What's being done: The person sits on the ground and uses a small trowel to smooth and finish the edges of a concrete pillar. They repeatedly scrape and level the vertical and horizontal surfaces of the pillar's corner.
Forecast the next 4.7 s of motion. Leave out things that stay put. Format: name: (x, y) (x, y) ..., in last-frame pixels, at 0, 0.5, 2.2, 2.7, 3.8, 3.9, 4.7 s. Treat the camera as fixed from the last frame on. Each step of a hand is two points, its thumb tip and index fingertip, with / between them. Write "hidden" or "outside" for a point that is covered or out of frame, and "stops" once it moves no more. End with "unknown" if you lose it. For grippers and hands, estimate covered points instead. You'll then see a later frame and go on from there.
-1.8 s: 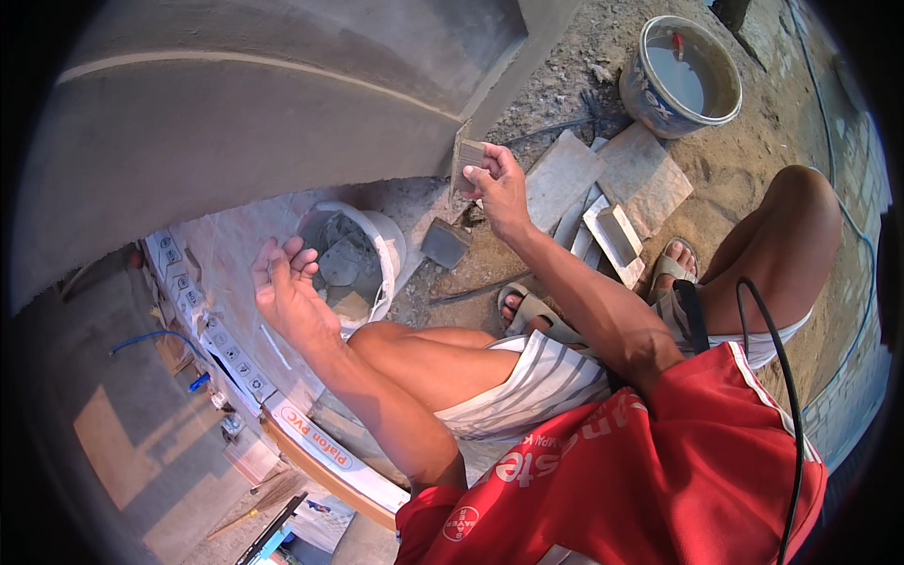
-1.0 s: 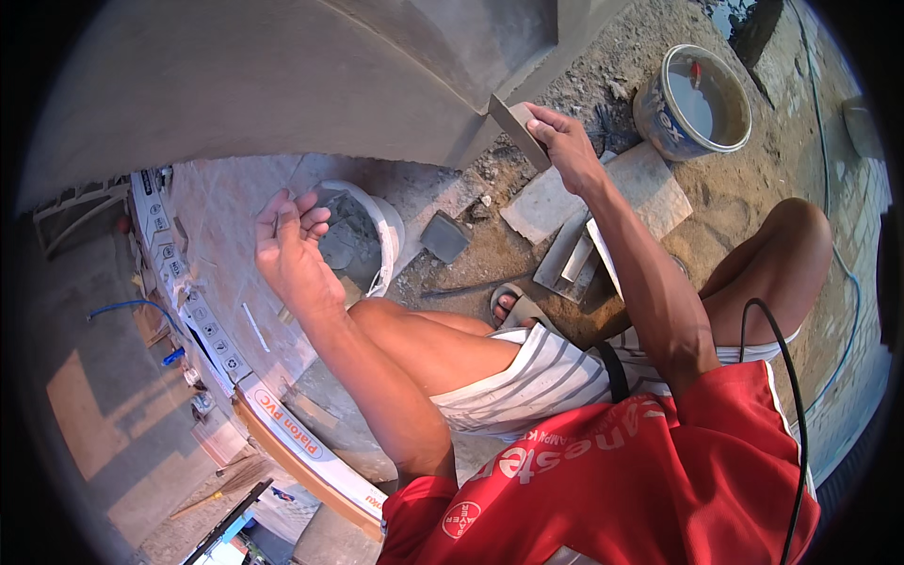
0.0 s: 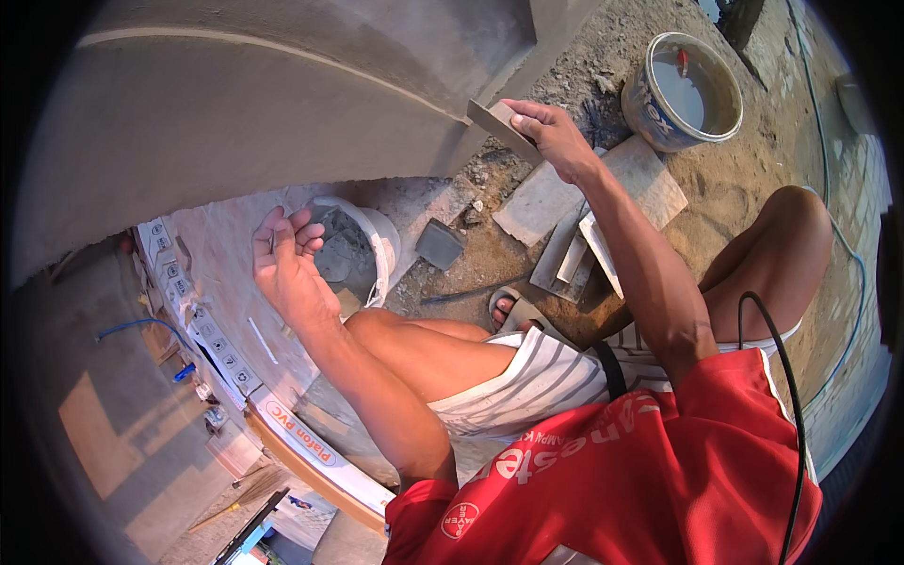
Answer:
small rectangular trowel: (503, 127) (492, 128) (538, 124) (537, 104) (499, 121) (514, 127) (493, 123)
right hand: (512, 116)/(499, 104) (503, 115)/(488, 102) (550, 125)/(538, 106) (538, 111)/(543, 90) (508, 124)/(515, 103) (520, 128)/(529, 109) (498, 128)/(509, 113)

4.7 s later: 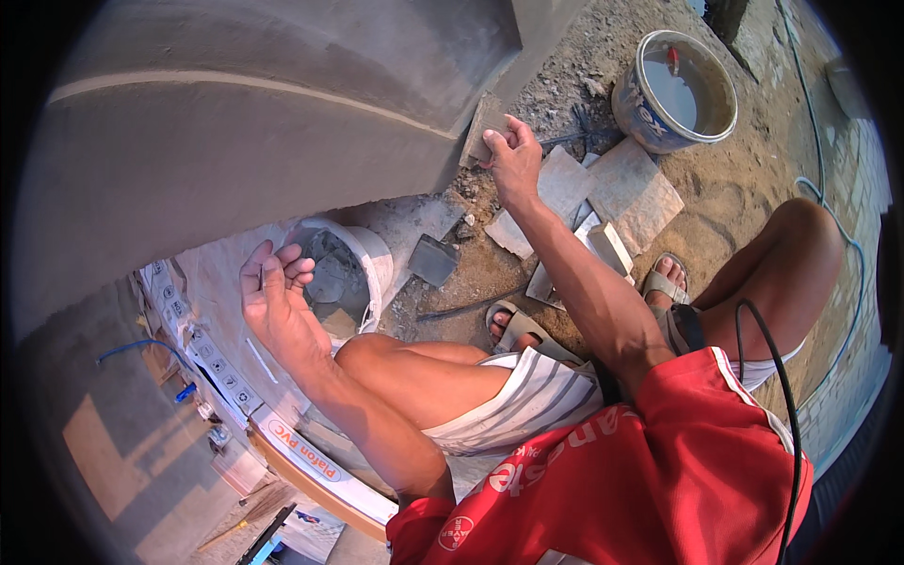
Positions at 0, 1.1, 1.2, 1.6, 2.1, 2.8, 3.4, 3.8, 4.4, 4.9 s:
small rectangular trowel: (483, 133) (522, 100) (514, 95) (514, 118) (516, 116) (538, 80) (521, 120) (474, 156) (531, 84) (518, 84)
left hand: (268, 257)/(268, 240) (275, 249)/(274, 235) (275, 250)/(274, 236) (278, 247)/(277, 233) (278, 250)/(278, 235) (279, 249)/(279, 233) (280, 247)/(280, 232) (280, 249)/(282, 233) (281, 242)/(284, 222) unknown
right hand: (488, 138)/(499, 122) (526, 109)/(530, 88) (523, 105)/(526, 85) (523, 123)/(527, 100) (522, 123)/(526, 99) (542, 84)/(552, 69) (523, 118)/(531, 105) (478, 158)/(487, 143) (555, 100)/(548, 70) (548, 95)/(535, 68)

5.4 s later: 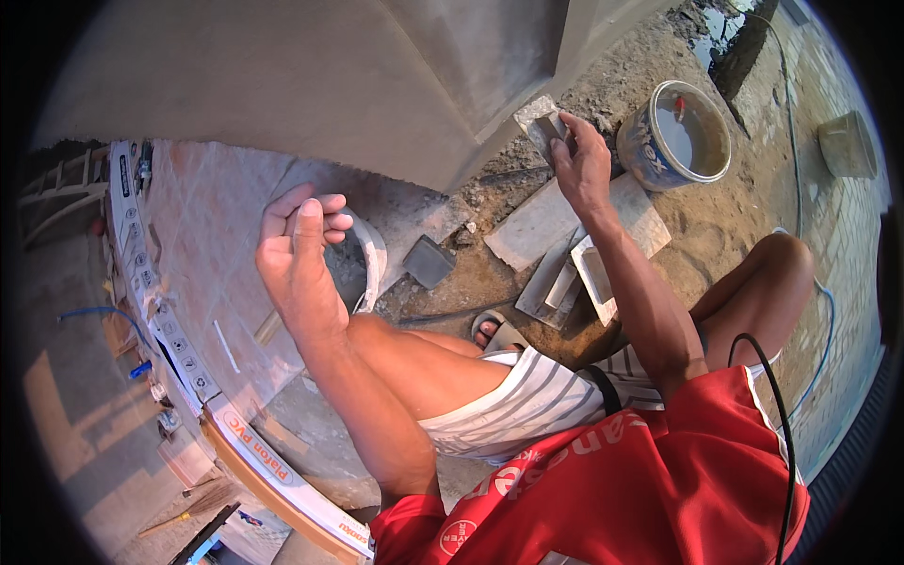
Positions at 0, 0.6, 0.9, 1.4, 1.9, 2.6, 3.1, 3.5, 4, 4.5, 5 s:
small rectangular trowel: (542, 126) (501, 169) (539, 140) (524, 121) (554, 144) (509, 158) (546, 111) (530, 105) (533, 112) (520, 138) (493, 148)
left hand: (309, 201)/(311, 185) (307, 207)/(308, 192) (307, 207)/(308, 193) (308, 208)/(309, 193) (309, 206)/(311, 190) (306, 203)/(308, 188) (298, 205)/(294, 198) (298, 204)/(292, 201) (295, 209)/(290, 203) (297, 205)/(294, 199) (301, 203)/(299, 195)
right hand: (558, 141)/(563, 116) (507, 171)/(510, 160) (549, 158)/(556, 133) (543, 138)/(541, 111) (558, 145)/(564, 134) (521, 156)/(524, 143) (550, 131)/(552, 112) (541, 126)/(547, 107) (543, 133)/(550, 113) (530, 153)/(539, 134) (502, 156)/(506, 144)

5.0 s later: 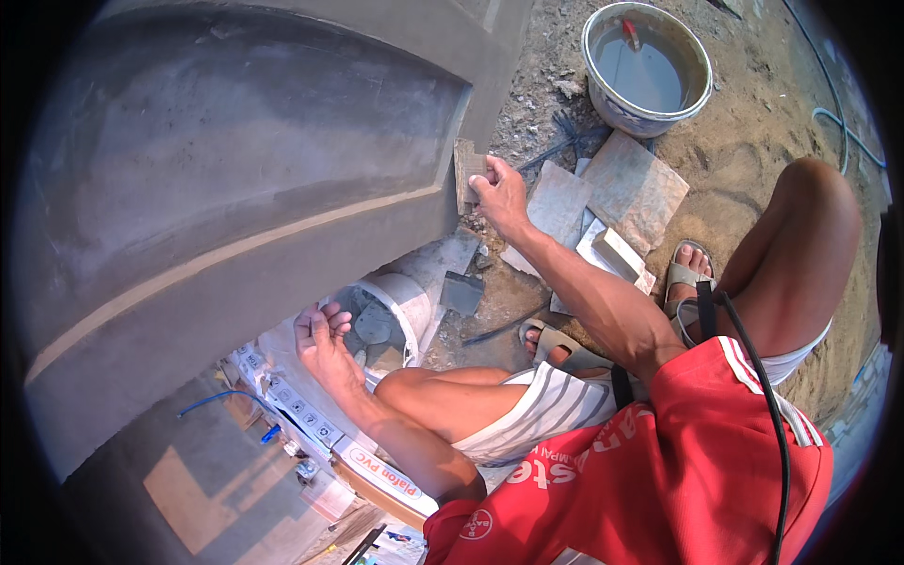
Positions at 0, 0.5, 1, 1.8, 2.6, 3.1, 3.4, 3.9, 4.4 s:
small rectangular trowel: (468, 174) (467, 180) (495, 165) (497, 160) (498, 154) (462, 155) (462, 156) (473, 144) (487, 118)
right hand: (477, 178)/(479, 162) (475, 187)/(475, 167) (503, 172)/(500, 152) (506, 169)/(507, 149) (513, 172)/(513, 146) (486, 164)/(474, 137) (484, 164)/(471, 138) (495, 154)/(485, 128) (506, 129)/(499, 102)

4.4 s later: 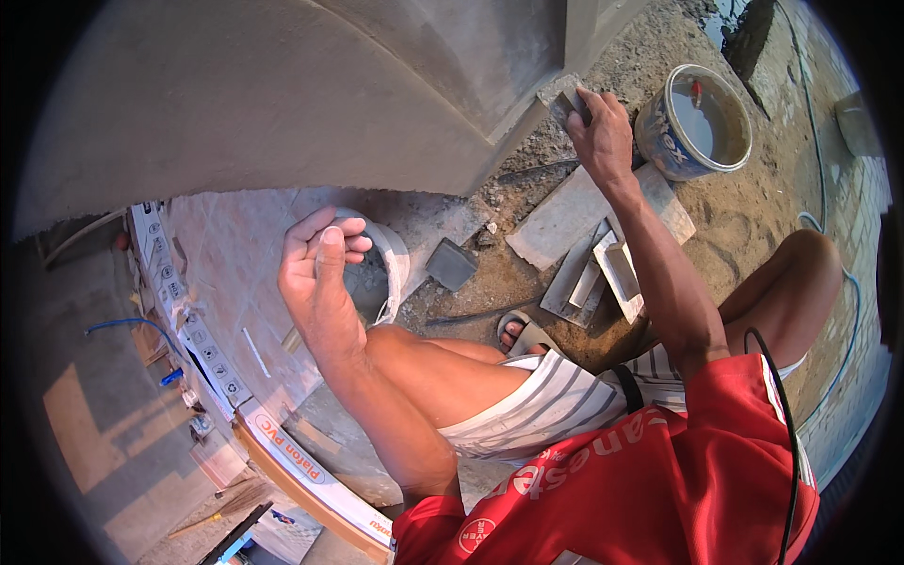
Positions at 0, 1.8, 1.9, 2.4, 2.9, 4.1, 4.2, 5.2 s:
small rectangular trowel: (562, 102) (519, 135) (514, 133) (534, 117) (530, 120) (521, 129) (518, 130) (544, 103)
right hand: (577, 119)/(580, 93) (535, 152)/(536, 127) (530, 152)/(530, 130) (549, 134)/(552, 109) (546, 136)/(548, 111) (539, 145)/(537, 118) (536, 146)/(533, 120) (567, 119)/(561, 93)

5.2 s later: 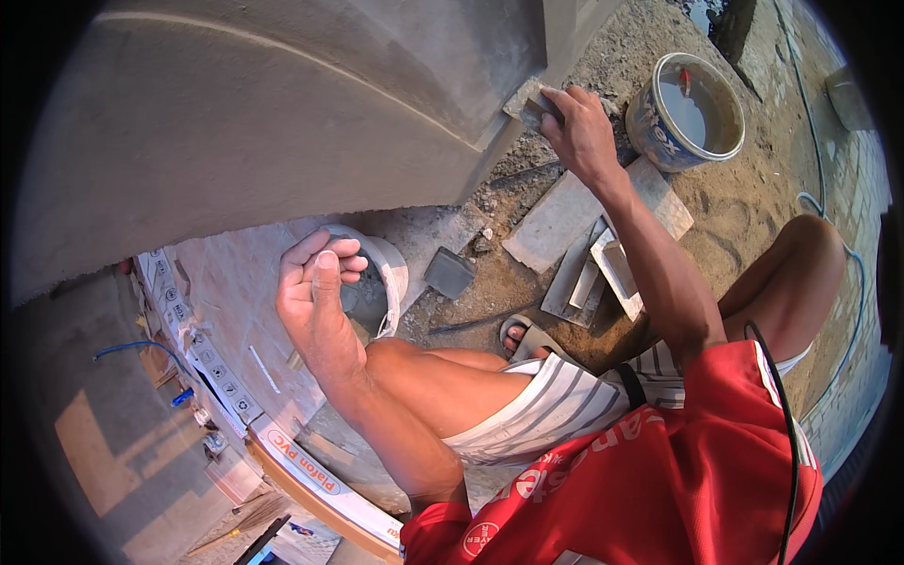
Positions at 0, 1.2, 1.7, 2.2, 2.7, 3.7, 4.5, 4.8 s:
small rectangular trowel: (530, 105) (568, 129) (528, 144) (498, 183) (514, 179) (523, 158) (522, 134) (533, 174)
right hand: (554, 119)/(547, 93) (575, 124)/(574, 114) (538, 140)/(534, 130) (507, 184)/(502, 173) (531, 172)/(519, 163) (537, 147)/(520, 137) (536, 122)/(516, 112) (548, 169)/(538, 156)

